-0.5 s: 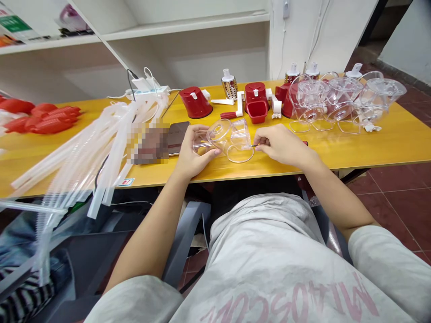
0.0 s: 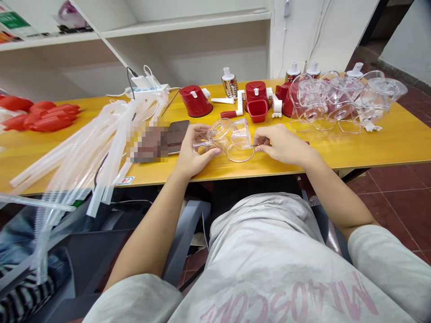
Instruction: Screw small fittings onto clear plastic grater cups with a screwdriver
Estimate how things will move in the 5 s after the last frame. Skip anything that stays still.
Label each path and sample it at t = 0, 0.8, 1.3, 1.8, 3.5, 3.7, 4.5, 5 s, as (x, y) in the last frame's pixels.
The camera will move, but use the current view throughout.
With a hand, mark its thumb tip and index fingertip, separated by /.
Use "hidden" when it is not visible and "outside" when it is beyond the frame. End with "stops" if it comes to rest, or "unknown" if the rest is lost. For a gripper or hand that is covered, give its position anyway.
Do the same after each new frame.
small clear plastic fitting: hidden hidden hidden hidden (259, 127) (260, 130) (265, 135) (264, 139)
left hand: (222, 150)/(208, 130) (223, 150)/(209, 131) (224, 152)/(213, 132) (226, 153)/(215, 134) (223, 147)/(209, 127) (228, 150)/(199, 118) (277, 151)/(265, 150) (278, 147)/(265, 152)
right hand: (258, 148)/(256, 150) (261, 149)/(254, 150) (260, 139)/(256, 138) (246, 148)/(251, 146) (262, 141)/(266, 141) (264, 143)/(268, 143) (268, 139)/(273, 143) (264, 140)/(271, 145)

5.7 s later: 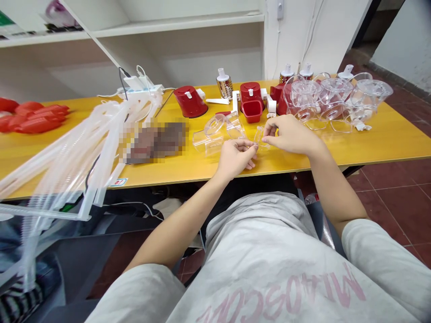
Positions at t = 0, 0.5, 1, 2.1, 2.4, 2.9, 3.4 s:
small clear plastic fitting: (259, 136) (259, 134) (260, 102) (255, 105) (255, 106) (251, 54) (258, 146)
left hand: (266, 146)/(256, 149) (260, 142)/(252, 145) (252, 94)/(249, 97) (252, 106)/(256, 103) (252, 113)/(253, 107) (259, 69)/(247, 61) (270, 155)/(251, 155)
right hand: (266, 139)/(266, 140) (265, 133)/(262, 130) (264, 116)/(271, 131) (268, 127)/(270, 133) (267, 128)/(269, 134) (272, 125)/(267, 127) (265, 139)/(261, 144)

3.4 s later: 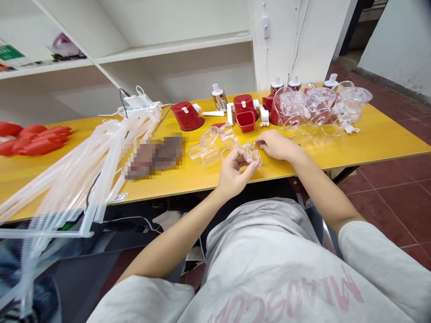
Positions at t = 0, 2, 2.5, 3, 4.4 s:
clear plastic grater cup: (214, 145) (199, 117) (206, 95) (208, 101) (208, 101)
small clear plastic fitting: (251, 154) (255, 146) (254, 149) (252, 149) hidden
left hand: (263, 162)/(246, 163) (191, 114)/(178, 103) (216, 91)/(199, 92) (222, 103)/(202, 95) (212, 143)/(204, 142)
right hand: (260, 147)/(256, 151) (246, 158)/(243, 145) (246, 162)/(241, 149) (247, 160)/(239, 145) (247, 148)/(242, 144)

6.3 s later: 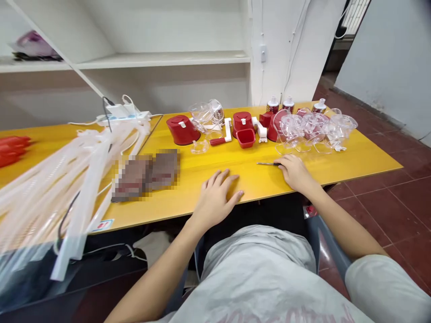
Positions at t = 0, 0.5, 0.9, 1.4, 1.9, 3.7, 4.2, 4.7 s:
red and black screwdriver: (280, 164) (294, 161) (304, 134) (306, 139) (312, 155) (288, 141) (303, 153) (298, 158)
clear plastic grater cup: (290, 129) (290, 129) (290, 133) (290, 136) (269, 152) (246, 163) stops
left hand: (240, 191)/(238, 179) (241, 188)/(238, 176) (242, 188)/(240, 176) (242, 188)/(239, 175) (248, 194)/(240, 168) (227, 171)/(219, 154) (237, 183)/(217, 154) (253, 180)/(244, 143)
right hand: (281, 166)/(273, 164) (283, 161)/(285, 158) (290, 137)/(290, 115) (295, 142)/(290, 123) (281, 160)/(280, 133) (277, 150)/(272, 139) (296, 162)/(287, 154) (291, 167)/(290, 160)

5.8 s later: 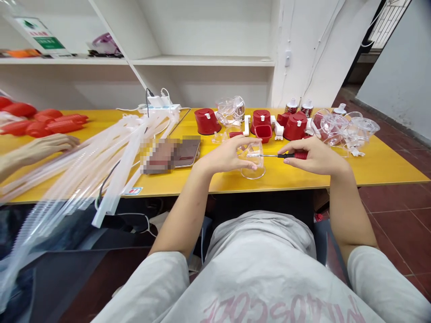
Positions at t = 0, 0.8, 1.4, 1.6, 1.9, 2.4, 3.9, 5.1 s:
right hand: (284, 161)/(278, 158) (283, 147)/(287, 147) (284, 154)/(289, 162) (284, 156)/(281, 160) (283, 156)/(278, 159) (283, 156)/(277, 158) (283, 158)/(293, 165) (287, 148)/(290, 154)

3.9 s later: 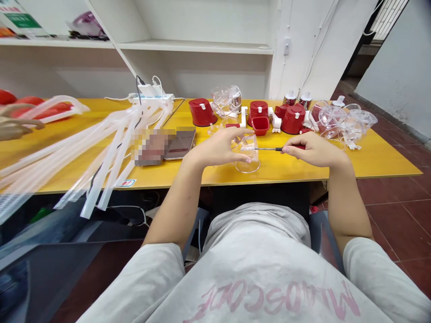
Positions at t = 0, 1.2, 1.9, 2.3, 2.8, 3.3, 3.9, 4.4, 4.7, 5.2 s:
red and black screwdriver: (282, 149) (286, 145) (286, 142) (286, 139) (286, 142) stops
right hand: (280, 150)/(289, 158) (284, 140)/(287, 147) (282, 136)/(292, 144) (284, 141)/(290, 138) (283, 144)/(287, 145) (284, 146)/(284, 144) (284, 148)/(284, 143) (284, 144)/(288, 150) (285, 146)/(285, 147) (286, 149)/(286, 147)

